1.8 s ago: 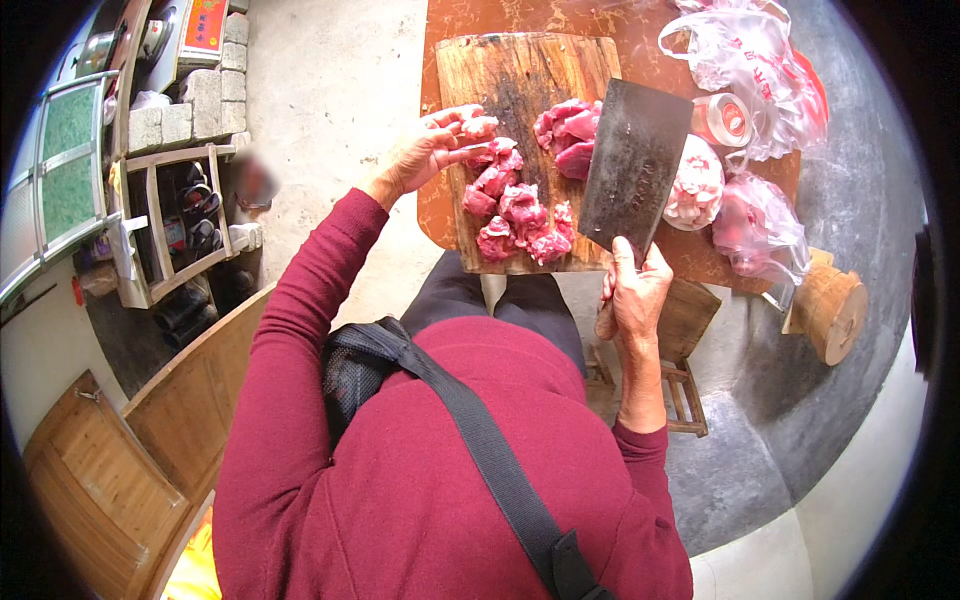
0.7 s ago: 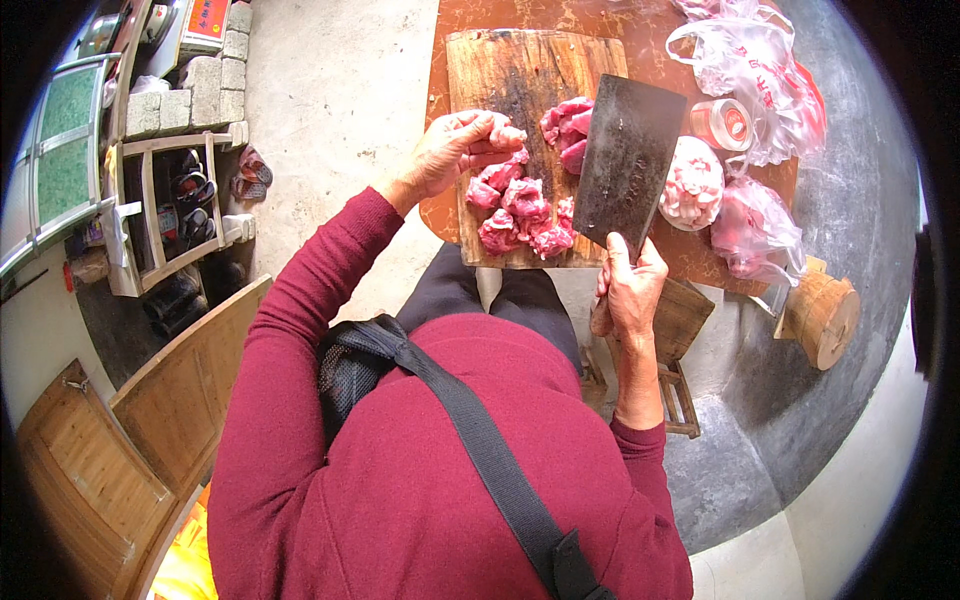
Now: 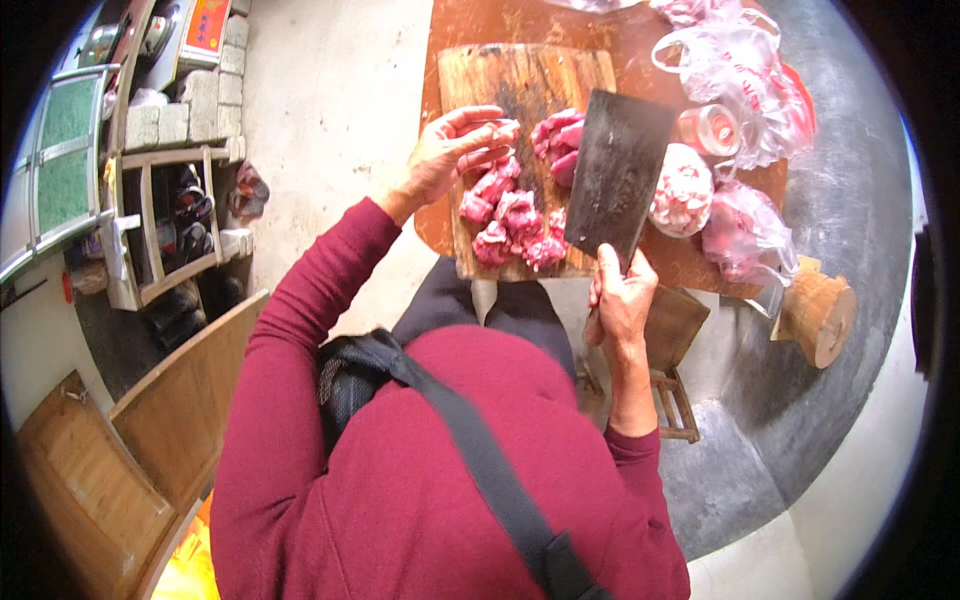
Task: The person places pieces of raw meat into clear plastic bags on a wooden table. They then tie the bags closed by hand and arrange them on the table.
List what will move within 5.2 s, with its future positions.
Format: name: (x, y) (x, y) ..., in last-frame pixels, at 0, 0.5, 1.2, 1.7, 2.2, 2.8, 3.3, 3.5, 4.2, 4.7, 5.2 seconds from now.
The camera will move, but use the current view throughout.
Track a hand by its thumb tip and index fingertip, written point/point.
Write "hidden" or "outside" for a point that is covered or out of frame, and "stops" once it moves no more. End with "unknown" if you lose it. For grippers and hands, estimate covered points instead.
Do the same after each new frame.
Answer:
metal cleaver with wooden handle: (617, 187) (638, 201) (607, 133) (503, 75) stops
large handful of raw meat chunks: (499, 192) (499, 192) (499, 192) (510, 213) (513, 211) (518, 222) (515, 229) (512, 233) (483, 219) stops
left hand: (491, 130)/(501, 115) outside (491, 145)/(490, 130) (506, 219)/(510, 204) (514, 212)/(513, 173) (524, 213)/(536, 193) (527, 210)/(529, 202) (511, 207)/(527, 194) (341, 198)/(353, 185) (239, 170)/(246, 156) (177, 93)/(182, 84)
right hand: (603, 248)/(602, 260) (613, 262)/(611, 273) (600, 214)/(602, 204) (560, 101)/(532, 82) (561, 88)/(536, 75) (601, 223)/(600, 208) (540, 255)/(555, 231) (541, 244)/(551, 225) (577, 208)/(574, 198) (440, 68)/(442, 65) outside

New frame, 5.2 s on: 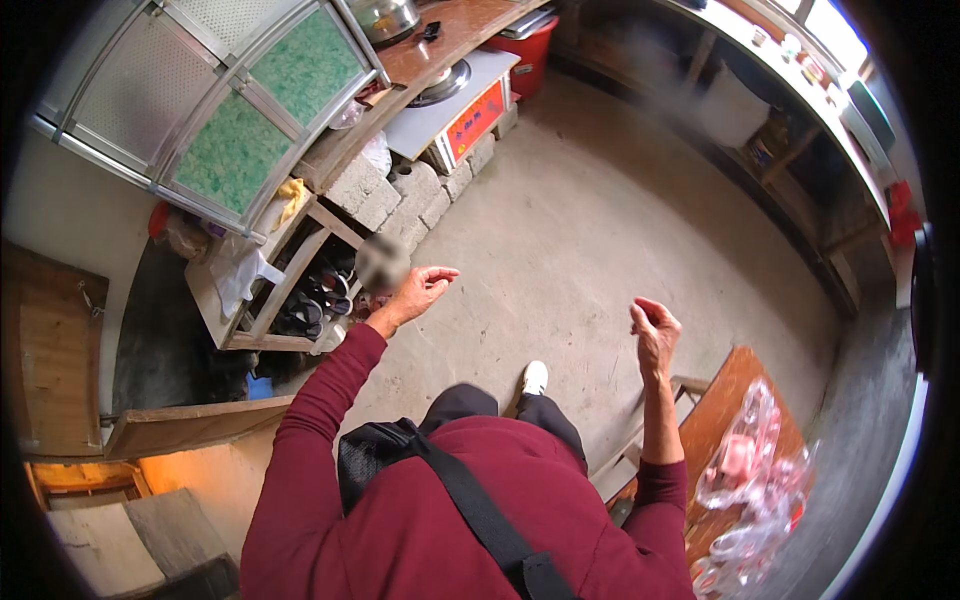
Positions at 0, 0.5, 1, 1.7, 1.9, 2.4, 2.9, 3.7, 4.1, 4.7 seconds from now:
small clear plastic bag: (240, 280) (240, 280) (240, 280) (240, 280) (240, 280) (240, 280) (233, 276) (240, 316) (231, 374) (330, 422)
left hand: (446, 283)/(456, 276) (414, 144)/(421, 140) (377, 132)/(381, 128) (354, 297)/(348, 295) (360, 356)/(353, 353) (352, 402)/(346, 401) (269, 369)/(261, 365) (256, 333)/(255, 331) (251, 388)/(242, 386) (368, 417)/(350, 438)
right hand: (635, 306)/(635, 301) (468, 105)/(466, 122) (407, 93)/(412, 107) (317, 234)/(316, 240) (278, 272)/(280, 275) (248, 273)/(252, 257) (232, 266)/(231, 265) (255, 283)/(241, 281) (230, 300)/(219, 299) (321, 422)/(325, 430)

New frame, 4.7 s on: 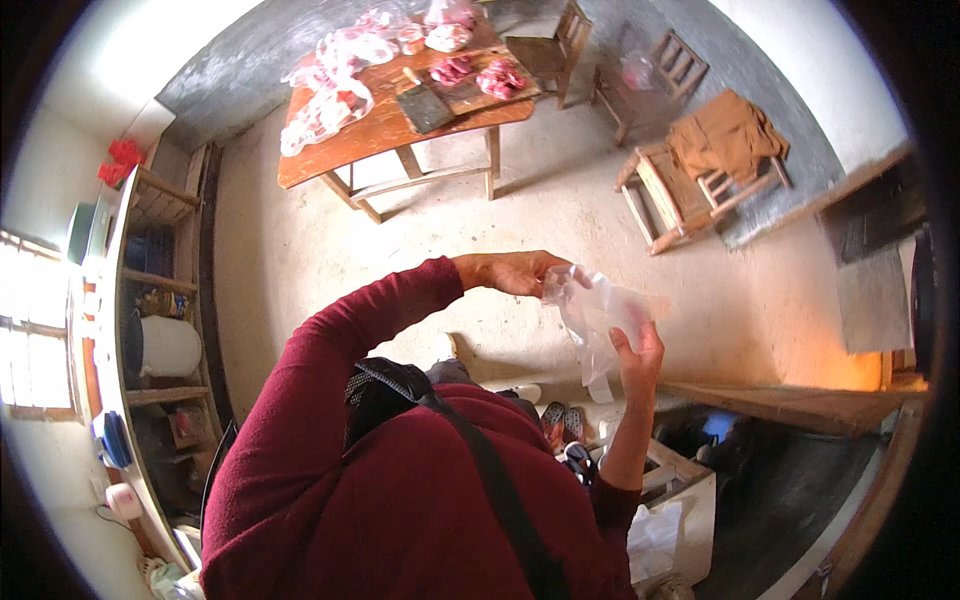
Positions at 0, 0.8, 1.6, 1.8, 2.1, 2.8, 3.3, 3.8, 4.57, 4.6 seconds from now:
small clear plastic bag: (597, 315) (400, 262) (409, 163) (415, 144) (422, 127) (412, 116) (416, 119) (398, 129) (405, 122) (406, 123)
left hand: (552, 298)/(588, 290) (381, 224)/(400, 200) (393, 116)/(387, 106) (410, 118)/(401, 109) (423, 121)/(409, 117) (392, 109)/(391, 109) (385, 120)/(386, 123) (371, 118)/(373, 105) (389, 128)/(371, 103) (389, 130)/(371, 105)
right hand: (618, 326)/(621, 316) (416, 212)/(421, 219) (417, 121)/(423, 132) (419, 114)/(423, 121) (414, 107)/(419, 115) (423, 103)/(426, 106) (426, 96)/(428, 96) (412, 120)/(412, 109) (447, 111)/(422, 81) (447, 111)/(427, 80)

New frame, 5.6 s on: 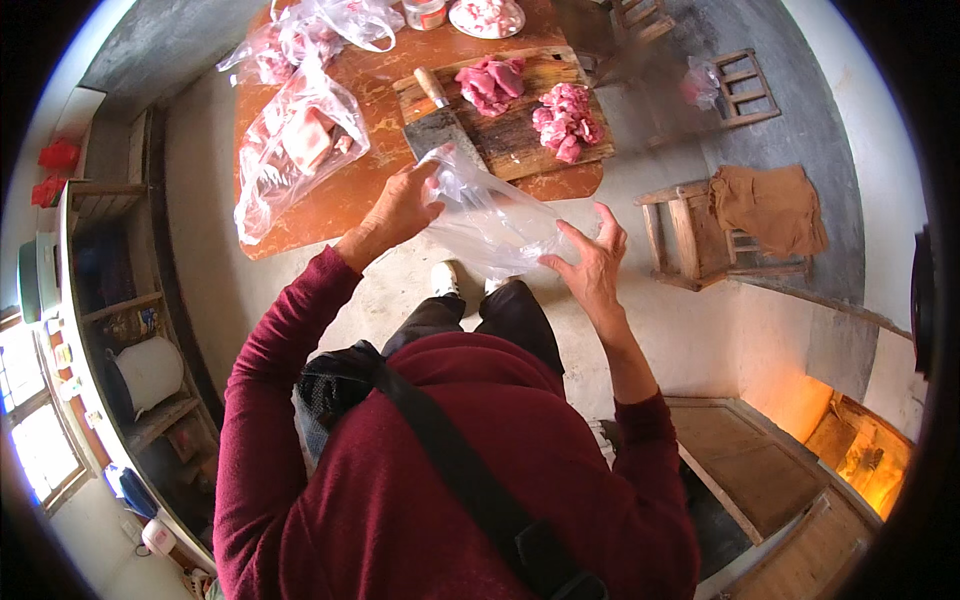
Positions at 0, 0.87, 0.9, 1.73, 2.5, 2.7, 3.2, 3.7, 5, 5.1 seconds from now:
small clear plastic bag: (492, 222) (645, 219) (649, 220) (648, 212) (610, 209) (599, 204) (567, 178) (382, 174) (368, 179) (367, 178)
large handful of raw meat chunks: (559, 120) (559, 120) (559, 120) (558, 118) (512, 108) (519, 99) (480, 85) (301, 132) (372, 175) (364, 175)
left hand: (439, 204)/(451, 146) (556, 157)/(543, 120) (558, 158)/(551, 113) (547, 133)/(562, 110) (530, 107)/(524, 93) (533, 93)/(525, 78) (489, 63)/(475, 48) (292, 122)/(297, 109) (375, 195)/(377, 158) (367, 195)/(368, 161)
right hand: (548, 254)/(564, 224) (698, 192)/(692, 188) (698, 191)/(693, 187) (686, 182)/(682, 177) (651, 165)/(644, 158) (641, 161)/(636, 154) (565, 126)/(561, 124) (384, 127)/(382, 128) (390, 131)/(394, 135) (388, 139)/(396, 137)

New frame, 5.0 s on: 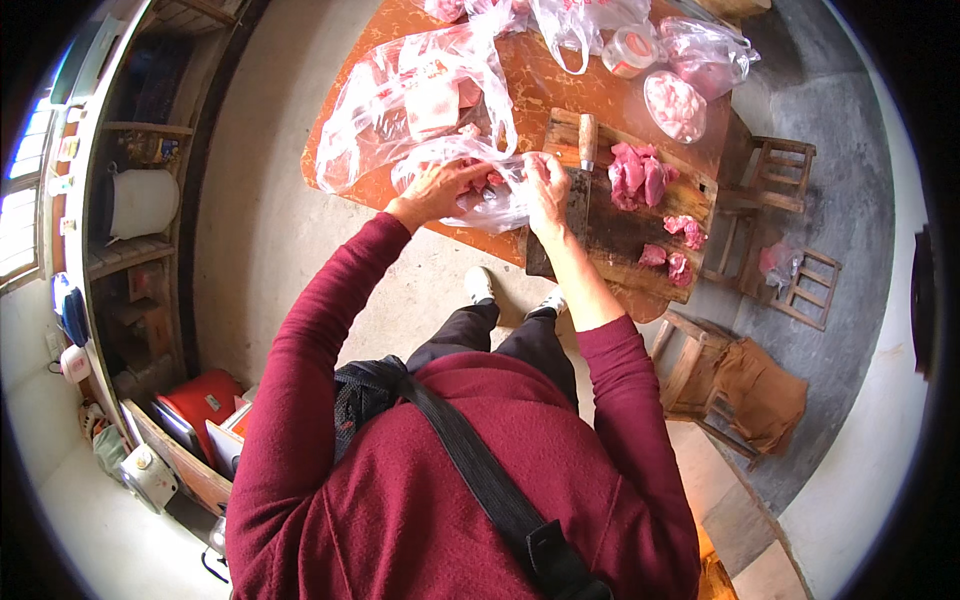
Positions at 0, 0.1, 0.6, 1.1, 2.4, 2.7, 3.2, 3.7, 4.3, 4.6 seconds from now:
large handful of raw meat chunks: (477, 183) (471, 180) (450, 189) (455, 183) (455, 183) (455, 183) (455, 183) (466, 190) (479, 198) (487, 203)
small handful of raw meat chunks: (674, 250) (674, 250) (674, 250) (674, 250) (675, 261) (682, 248) (687, 231) (454, 203) (490, 200) (481, 199)
left hand: (468, 204)/(492, 171) (462, 203)/(484, 171) (471, 175)/(465, 169) (633, 263)/(660, 222) (656, 277)/(677, 263) (670, 262)/(683, 248) (672, 228)/(683, 203) (449, 221)/(463, 190) (488, 223)/(503, 195) (456, 174)/(453, 138)
right hand: (524, 157)/(523, 161) (517, 164)/(524, 164) (520, 189)/(523, 190) (589, 285)/(594, 277) (644, 316)/(640, 309) (643, 315)/(640, 309) (625, 292)/(621, 286) (486, 214)/(482, 186) (496, 243)/(496, 240) (500, 246)/(501, 234)

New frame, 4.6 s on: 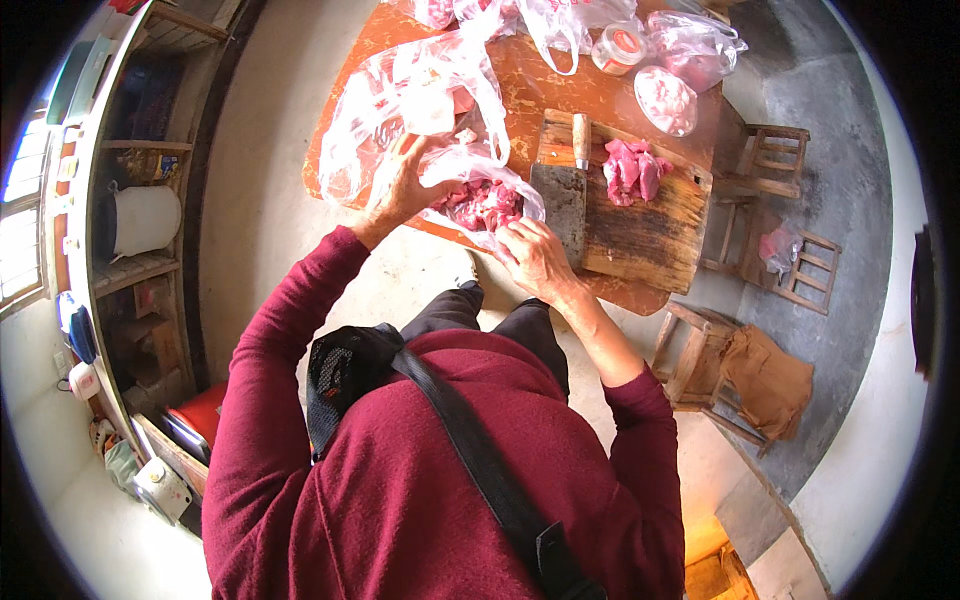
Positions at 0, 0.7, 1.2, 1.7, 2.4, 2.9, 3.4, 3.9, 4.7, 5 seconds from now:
small clear plastic bag: (480, 198) (459, 189) (470, 199) (455, 200) (476, 194) (474, 215) (468, 209) (470, 215) (477, 239) (563, 224)
large handful of raw meat chunks: (486, 206) (472, 197) (464, 202) hidden hidden (479, 233) hidden hidden (472, 247) (562, 223)
left hand: (454, 179)/(449, 145) (401, 148)/(411, 152) (403, 190)/(407, 198) (441, 209)/(449, 169) (448, 227)/(474, 196) (474, 218)/(489, 225) (484, 235)/(496, 210) (469, 229)/(478, 213) (462, 231)/(470, 228) (572, 174)/(556, 177)
right hand: (500, 247)/(501, 236) (521, 244)/(534, 240) (528, 243)/(534, 236) (469, 203)/(471, 198) (362, 237)/(378, 233) (524, 106)/(518, 113) (493, 222)/(489, 198) (478, 217)/(480, 238) (508, 203)/(500, 194) (476, 176)/(484, 132)

